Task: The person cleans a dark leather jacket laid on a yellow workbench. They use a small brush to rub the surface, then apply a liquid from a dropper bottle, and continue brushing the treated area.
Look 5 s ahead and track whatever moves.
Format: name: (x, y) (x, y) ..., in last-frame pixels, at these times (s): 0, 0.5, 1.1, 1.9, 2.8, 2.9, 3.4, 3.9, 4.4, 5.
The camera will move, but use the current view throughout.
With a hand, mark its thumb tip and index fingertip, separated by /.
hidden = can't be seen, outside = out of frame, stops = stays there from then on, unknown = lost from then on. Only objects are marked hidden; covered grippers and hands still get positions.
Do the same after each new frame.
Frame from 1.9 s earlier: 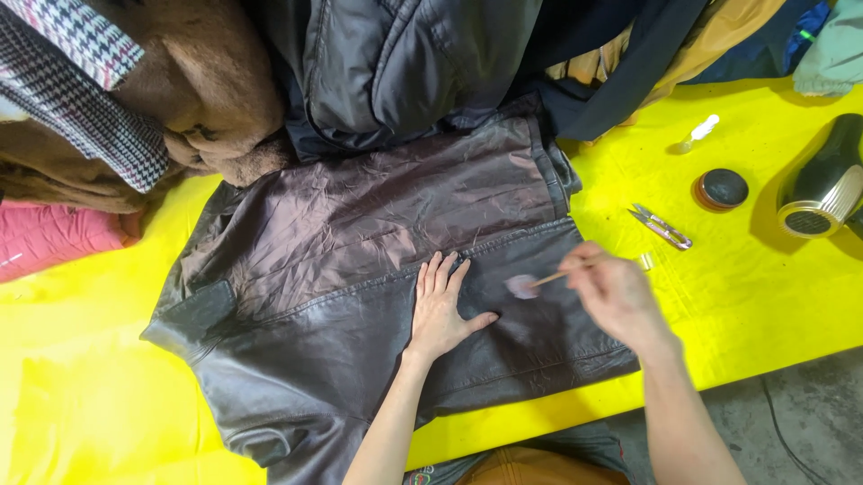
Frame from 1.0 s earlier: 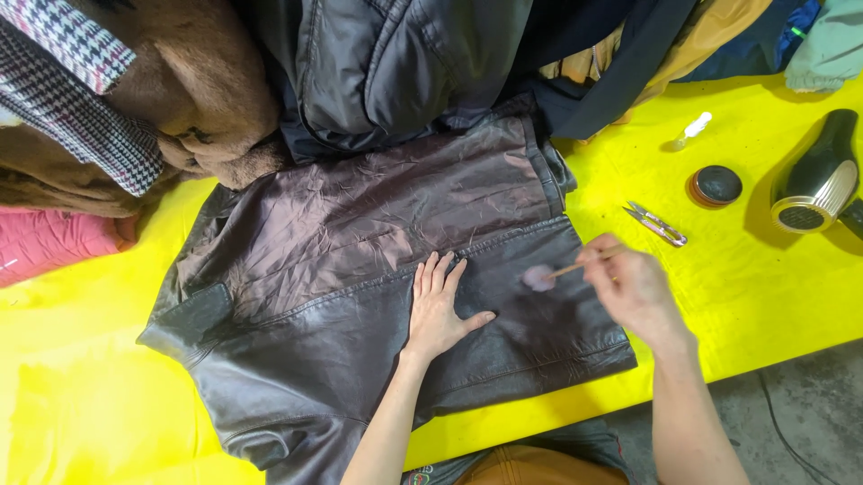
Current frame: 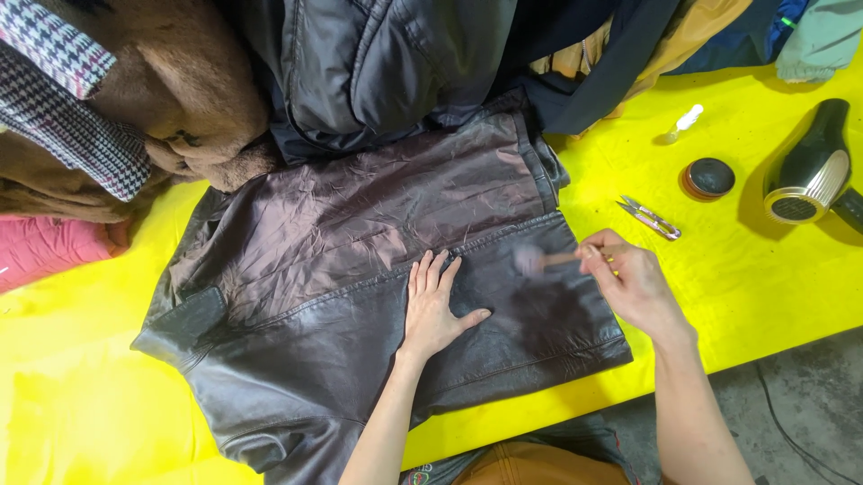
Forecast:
wooden-handled dauber brush: (569, 257) (566, 241) (524, 262) (564, 288) (614, 210) (618, 209) (645, 202) (729, 219) (724, 224) (719, 230)
small clear spray bottle with white top: (685, 123) (685, 123) (685, 123) (685, 123) (685, 123) (685, 123) (685, 123) (685, 123) (685, 123) (602, 187)
right hand: (588, 250)/(580, 274) (577, 248)/(567, 257) (529, 263)/(521, 271) (600, 280)/(588, 277) (646, 258)/(652, 242) (647, 258)/(654, 242) (664, 250)/(666, 232) (734, 255)/(741, 241) (684, 148)/(719, 124) (593, 199)/(605, 157)

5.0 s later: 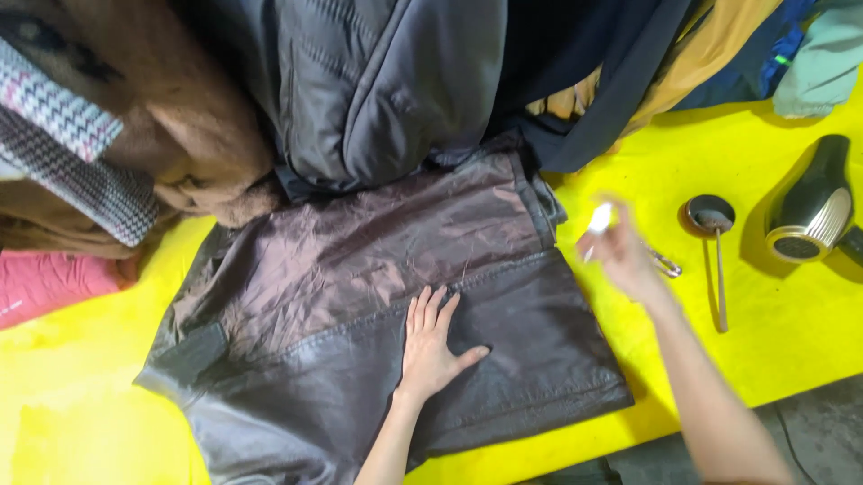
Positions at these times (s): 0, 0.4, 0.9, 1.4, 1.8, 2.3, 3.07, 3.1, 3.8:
small clear spray bottle with white top: (596, 229) (499, 330) (507, 296) (514, 297) (485, 323) (477, 333) (503, 331) (512, 327) (530, 324)
right hand: (587, 240)/(599, 199) (494, 343)/(491, 318) (498, 305)/(497, 285) (504, 303)/(506, 286) (473, 332)/(474, 310) (468, 339)/(468, 321) (493, 341)/(492, 321) (501, 336)/(501, 316) (521, 333)/(520, 315)

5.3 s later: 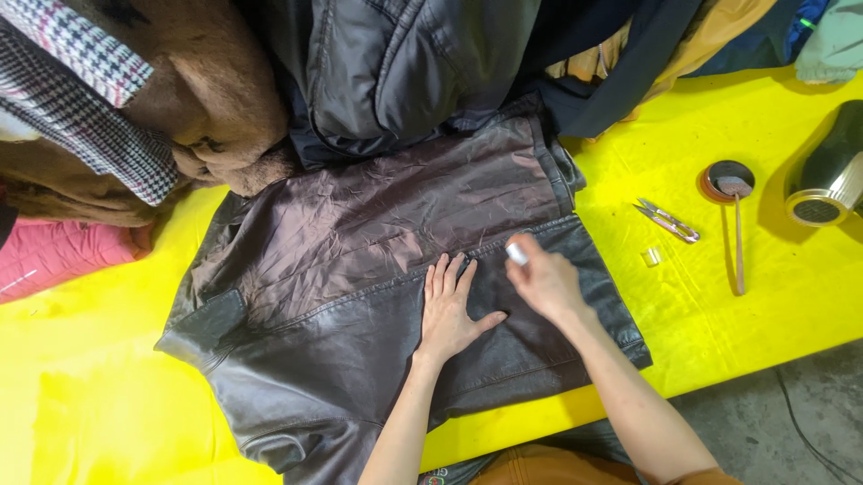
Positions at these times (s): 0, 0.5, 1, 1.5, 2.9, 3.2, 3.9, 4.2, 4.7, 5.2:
small clear spray bottle with white top: (519, 259) (490, 284) (563, 266) (557, 277) (545, 267) (519, 266) (545, 255) (510, 288) (525, 286) (555, 270)
right hand: (507, 268)/(506, 250) (483, 290)/(481, 270) (549, 275)/(550, 258) (545, 291)/(543, 270) (534, 278)/(536, 256) (508, 277)/(507, 256) (532, 266)/(534, 248) (503, 297)/(498, 276) (518, 295)/(517, 272) (544, 280)/(545, 261)

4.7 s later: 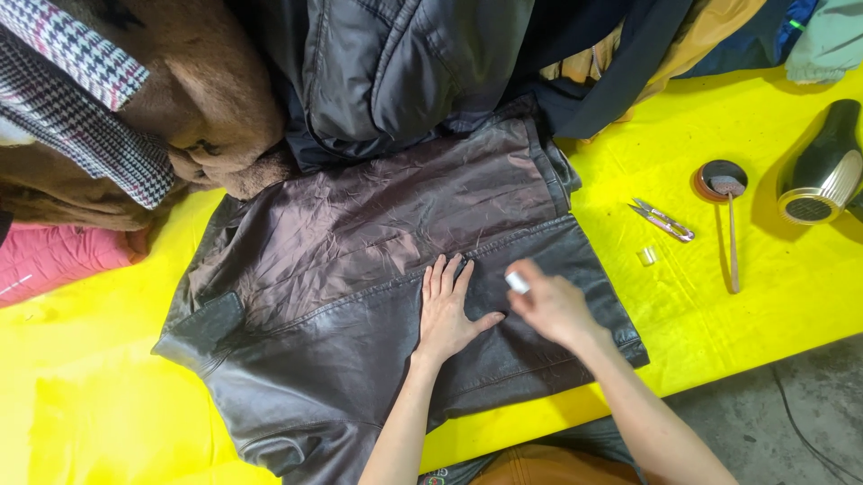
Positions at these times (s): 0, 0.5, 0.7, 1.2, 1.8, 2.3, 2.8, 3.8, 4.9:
small clear spray bottle with white top: (520, 287) (551, 270) (501, 300) (537, 310) (539, 288) (540, 264) (494, 273) (659, 128) (653, 123)
right hand: (514, 295)/(513, 273) (540, 281)/(541, 262) (494, 311)/(491, 289) (533, 321)/(527, 298) (530, 301)/(527, 279) (527, 274)/(528, 254) (485, 281)/(485, 263) (644, 122)/(662, 119) (643, 133)/(694, 98)

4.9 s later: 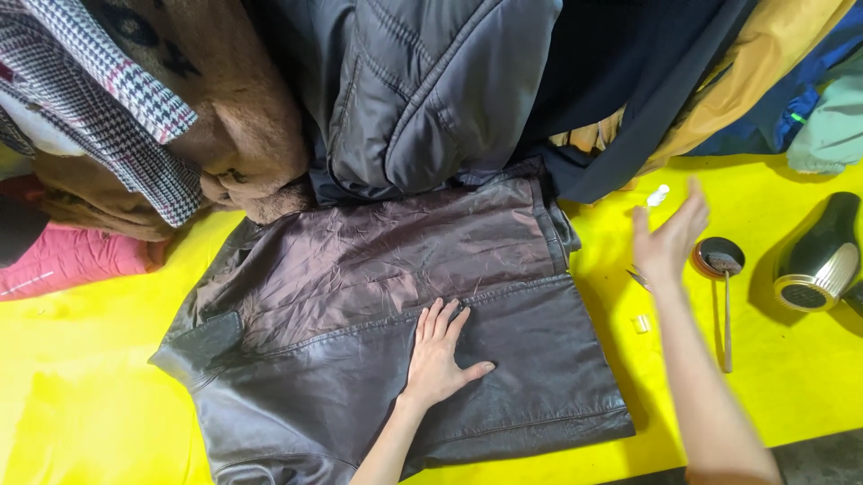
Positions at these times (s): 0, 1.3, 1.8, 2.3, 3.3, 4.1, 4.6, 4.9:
wooden-handled dauber brush: (727, 311) (727, 311) (727, 311) (727, 311) (727, 311) (727, 311) (735, 300) (739, 266)
left hand: (494, 364)/(467, 309) (402, 127)/(397, 97) unknown
right hand: (640, 206)/(689, 181) (489, 329)/(507, 292) (499, 345)/(504, 306) (498, 367)/(511, 321) (543, 347)/(563, 308) (761, 240)/(770, 235) (726, 322)/(737, 332) (759, 290)/(744, 291)

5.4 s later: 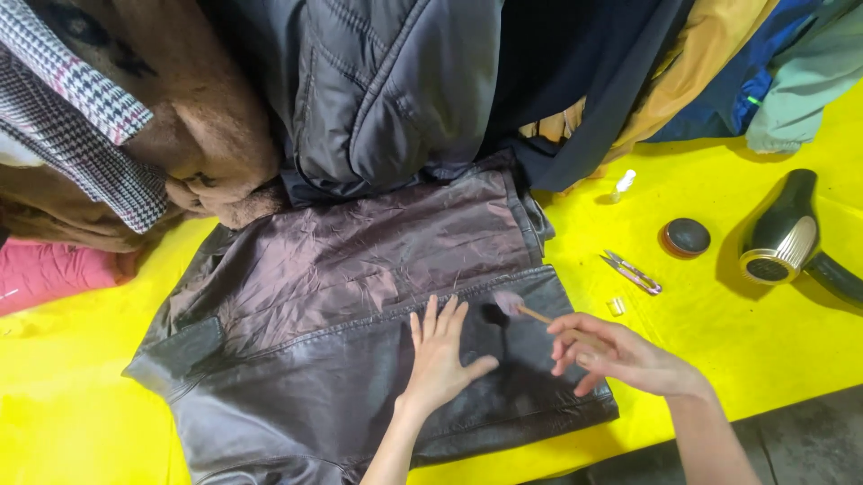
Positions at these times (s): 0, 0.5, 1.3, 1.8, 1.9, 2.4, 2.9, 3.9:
wooden-handled dauber brush: (550, 322) (531, 356) (503, 344) (509, 357) (531, 344) (541, 325) (523, 328) (524, 321)
left hand: (495, 358)/(467, 304) (501, 377)/(454, 301) (498, 380)/(443, 300) stops
right hand: (571, 360)/(548, 339) (542, 359)/(526, 367) (502, 346)/(492, 347) (507, 360)/(495, 359) (539, 353)/(528, 347) (540, 328)/(531, 321) (525, 339)/(515, 333) (518, 327)/(514, 323)

